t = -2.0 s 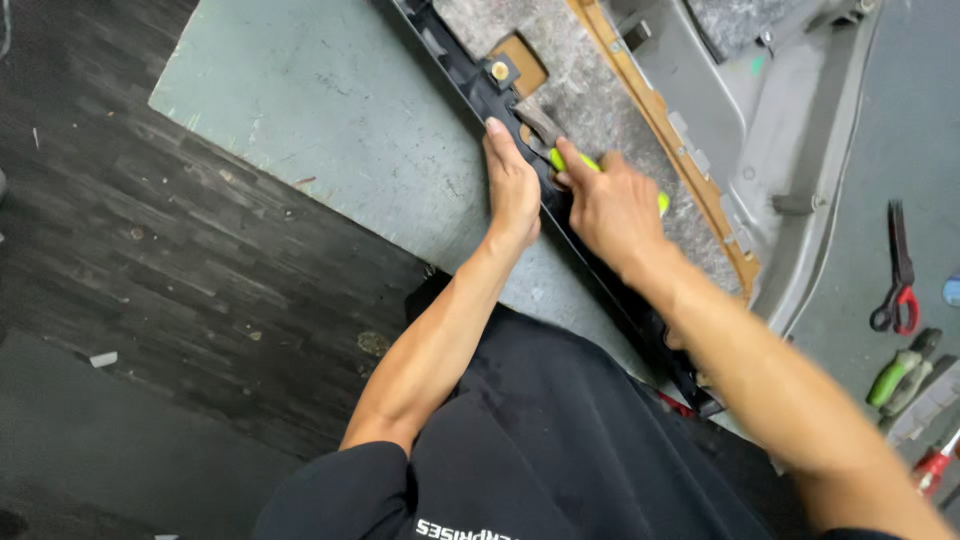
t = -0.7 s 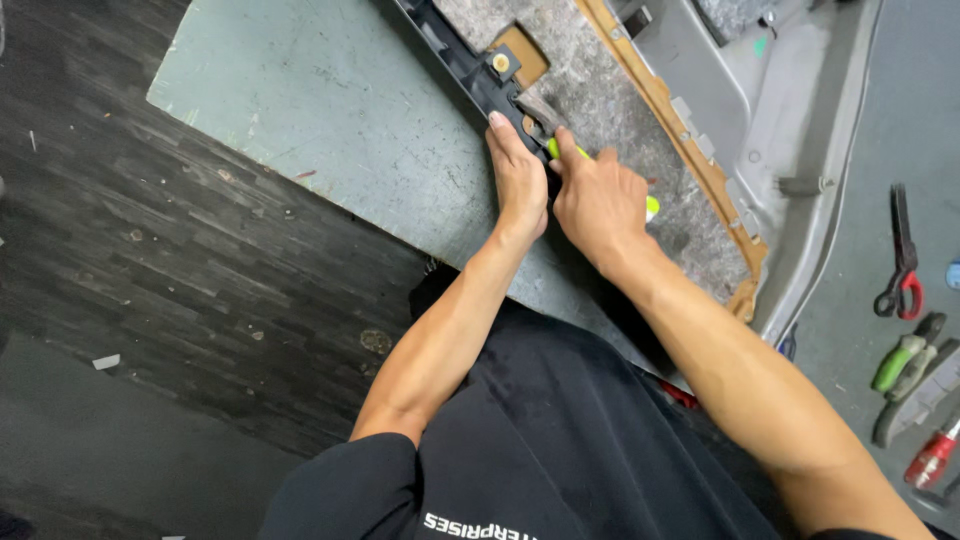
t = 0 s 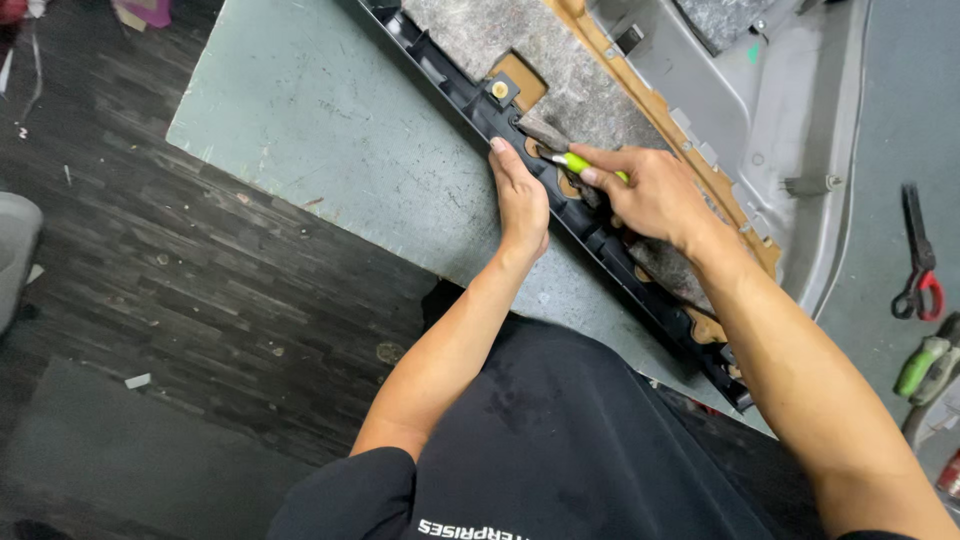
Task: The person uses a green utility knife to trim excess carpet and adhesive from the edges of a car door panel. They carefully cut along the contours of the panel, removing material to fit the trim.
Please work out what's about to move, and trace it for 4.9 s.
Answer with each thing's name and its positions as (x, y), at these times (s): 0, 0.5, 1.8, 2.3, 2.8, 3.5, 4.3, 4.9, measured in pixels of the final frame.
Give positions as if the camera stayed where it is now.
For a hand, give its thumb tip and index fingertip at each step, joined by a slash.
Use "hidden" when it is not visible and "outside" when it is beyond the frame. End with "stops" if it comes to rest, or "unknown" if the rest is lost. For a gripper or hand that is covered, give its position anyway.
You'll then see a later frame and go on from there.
green utility knife: (581, 164) (579, 171) (594, 166) (611, 158) (626, 178) (608, 141) (604, 130) (623, 126)
long grey felt strip: (615, 120) (615, 120) (615, 120) (615, 120) (581, 138) (575, 152) (583, 170) (617, 166)
left hand: (498, 141)/(508, 131) (496, 143)/(507, 132) (536, 160)/(520, 151) (543, 144)/(526, 137) (466, 74)/(462, 45) (475, 114)/(481, 73) (475, 112)/(476, 99) (487, 132)/(502, 112)
right hand: (589, 178)/(577, 150) (579, 184)/(566, 154) (602, 158)/(583, 153) (617, 151)/(594, 140) (635, 147)/(614, 167) (608, 142)/(598, 121) (605, 142)/(591, 116) (623, 137)/(623, 112)

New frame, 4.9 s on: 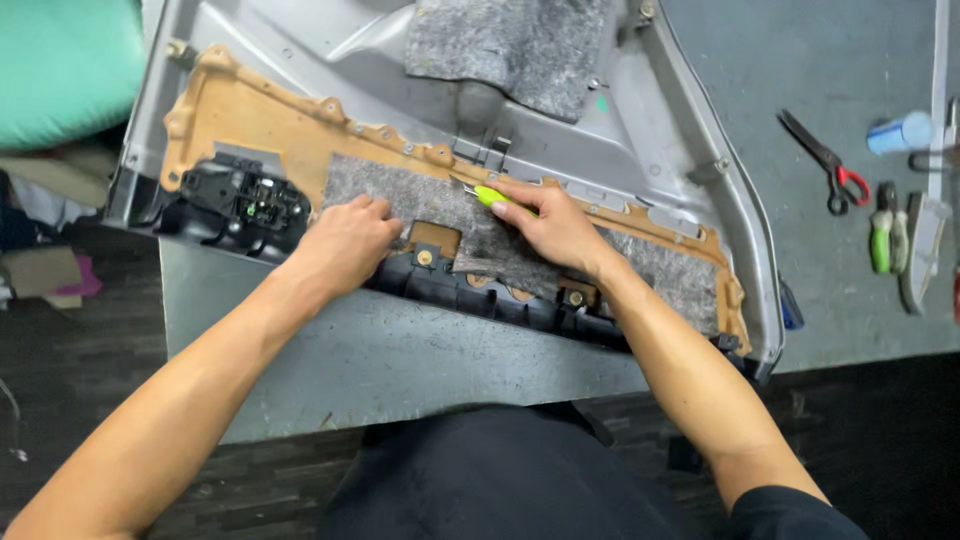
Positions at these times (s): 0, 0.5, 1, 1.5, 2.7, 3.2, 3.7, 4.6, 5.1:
green utility knife: (495, 198) (497, 205) (491, 203) (491, 204) (404, 204) (411, 203) (399, 209) stops
left hand: (387, 254)/(391, 232) (395, 269)/(387, 232) (381, 232)/(379, 215) (368, 227)/(377, 217) (354, 229)/(356, 223) (365, 252)/(355, 219) (367, 223)/(349, 216) (343, 215)/(342, 212) (350, 246)/(336, 229)
right hand: (499, 208)/(490, 185) (497, 211)/(488, 186) (498, 214)/(484, 195) (495, 210)/(482, 196) (401, 241)/(410, 192) (385, 258)/(412, 194) (383, 234)/(411, 197) (387, 230)/(410, 201) (380, 262)/(402, 197)

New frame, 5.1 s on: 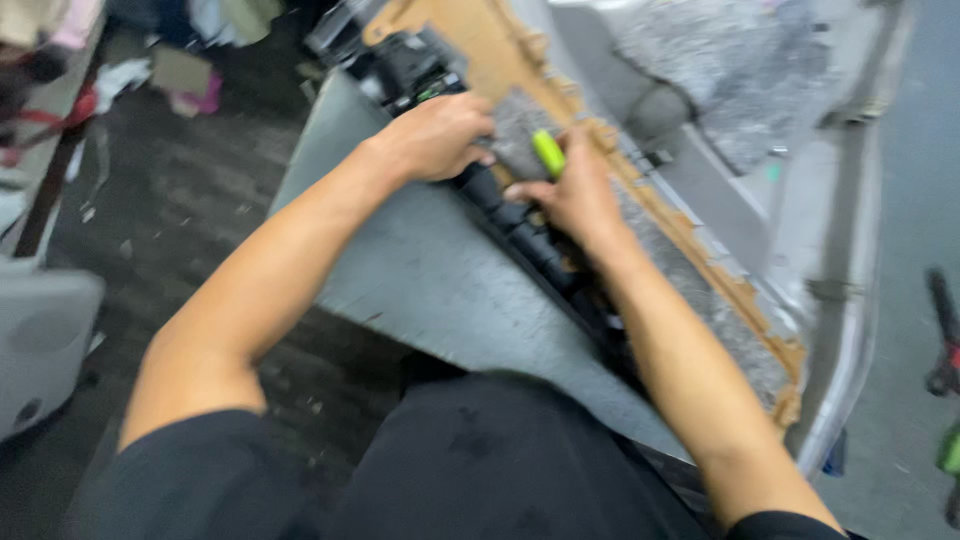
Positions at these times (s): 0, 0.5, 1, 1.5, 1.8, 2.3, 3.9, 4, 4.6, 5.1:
green utility knife: (549, 153) (526, 142) (536, 145) (560, 145) (562, 145) (561, 147) (547, 139) (547, 141) (538, 205) (542, 177)
long grey felt strip: (642, 233) (630, 229) (639, 245) (599, 250) (600, 258) (596, 257) (603, 257) (605, 259) (609, 276) (609, 263)
left hand: (486, 165)/(481, 144) (457, 156)/(482, 121) (453, 142)/(474, 131) (463, 127)/(480, 117) (474, 169)/(483, 129) (460, 125)/(479, 119) (466, 39)/(452, 17) (466, 116)/(437, 84) (485, 88)/(481, 62) (470, 199)/(407, 184)
right hand: (504, 193)/(552, 143) (519, 184)/(545, 136) (520, 182)/(543, 124) (530, 164)/(550, 139) (537, 157)/(550, 141) (536, 158)/(547, 142) (537, 147)/(528, 141) (551, 150)/(534, 152) (534, 214)/(520, 187) (538, 196)/(525, 168)

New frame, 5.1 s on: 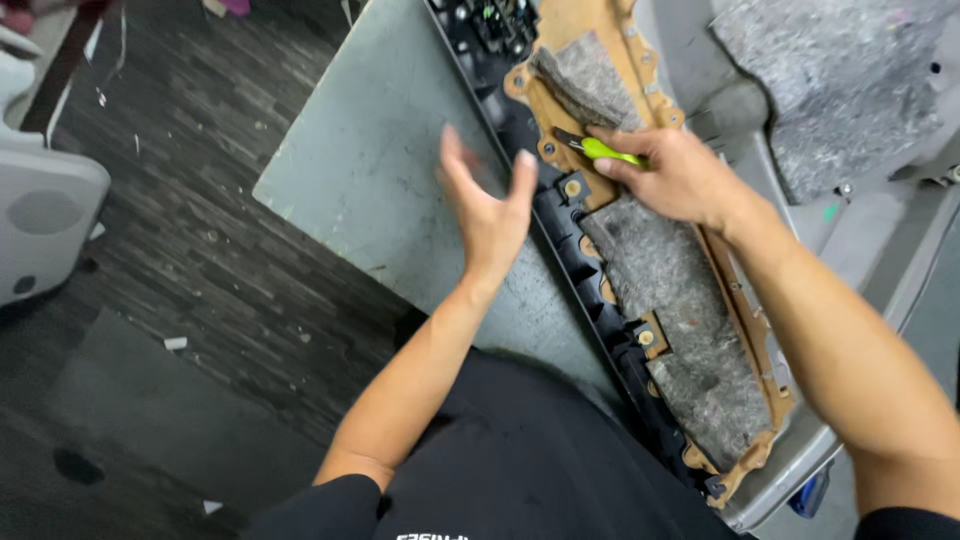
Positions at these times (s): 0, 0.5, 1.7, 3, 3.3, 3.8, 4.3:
green utility knife: (606, 150) (582, 164) (595, 156) (591, 156) (601, 157) stops
left hand: (529, 154)/(465, 124) (568, 173)/(546, 151) (567, 170)/(546, 149) (577, 184)/(554, 155) (576, 179)/(550, 152) (575, 176)/(544, 150) (590, 187)/(557, 161)

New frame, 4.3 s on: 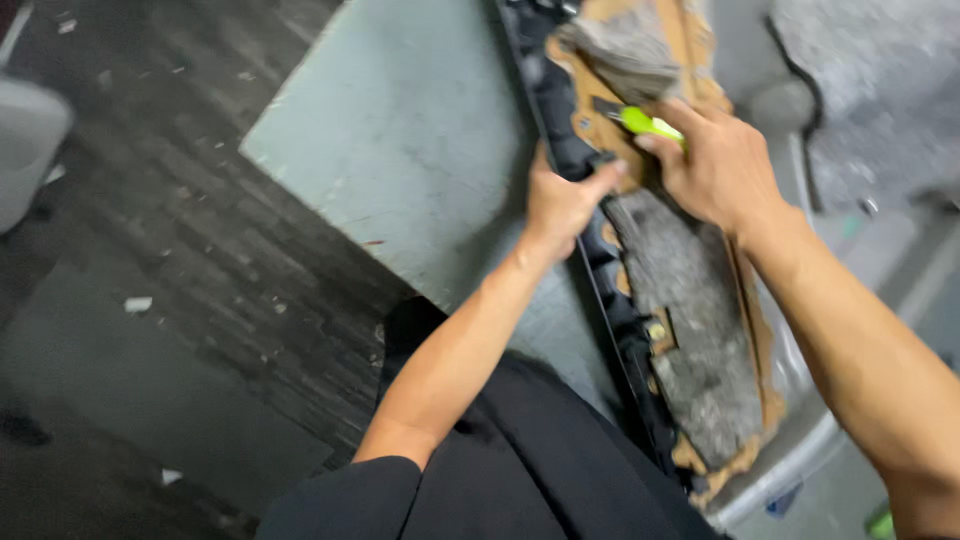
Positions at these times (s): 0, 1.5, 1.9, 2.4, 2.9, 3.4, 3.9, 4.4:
green utility knife: (646, 125) (648, 132) (656, 139) (659, 115) (642, 127) (637, 137) (627, 110) (639, 139)
right hand: (644, 140)/(652, 114) (641, 155)/(642, 132) (642, 156)/(636, 129) (649, 150)/(634, 114) (637, 142)/(644, 118) (637, 152)/(636, 127) (628, 132)/(634, 112) (646, 150)/(636, 122)

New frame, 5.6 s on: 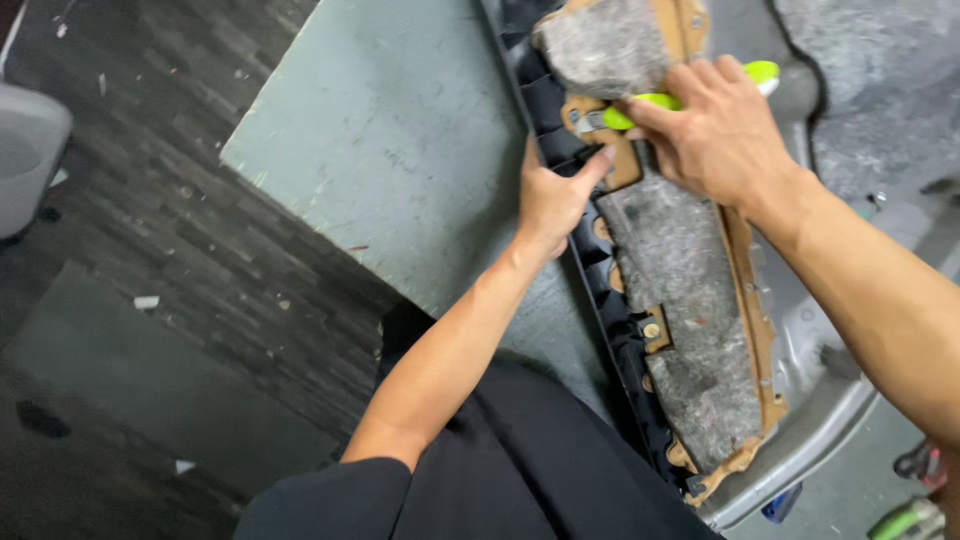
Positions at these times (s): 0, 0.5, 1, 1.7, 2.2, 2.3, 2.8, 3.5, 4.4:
green utility knife: (651, 106) (634, 132) (648, 113) (643, 122) (626, 112) (625, 109) (659, 106) (668, 93) (666, 95)
long grey felt strip: (675, 243) (659, 266) (673, 255) (672, 261) (673, 235) (667, 229) (680, 232) (690, 233) (689, 232)
left hand: (608, 149)/(577, 121) (608, 149)/(575, 121) (605, 152)/(572, 122) (603, 149)/(568, 123) (605, 154)/(571, 126) (606, 154)/(573, 126) (585, 130)/(565, 105) (583, 83)/(578, 79) outside
right hand: (639, 133)/(626, 108) (628, 156)/(622, 128) (629, 147)/(616, 117) (620, 150)/(610, 121) (629, 129)/(621, 106) (628, 121)/(626, 108) (668, 113)/(651, 99) (673, 98)/(665, 79) (666, 100)/(667, 75)

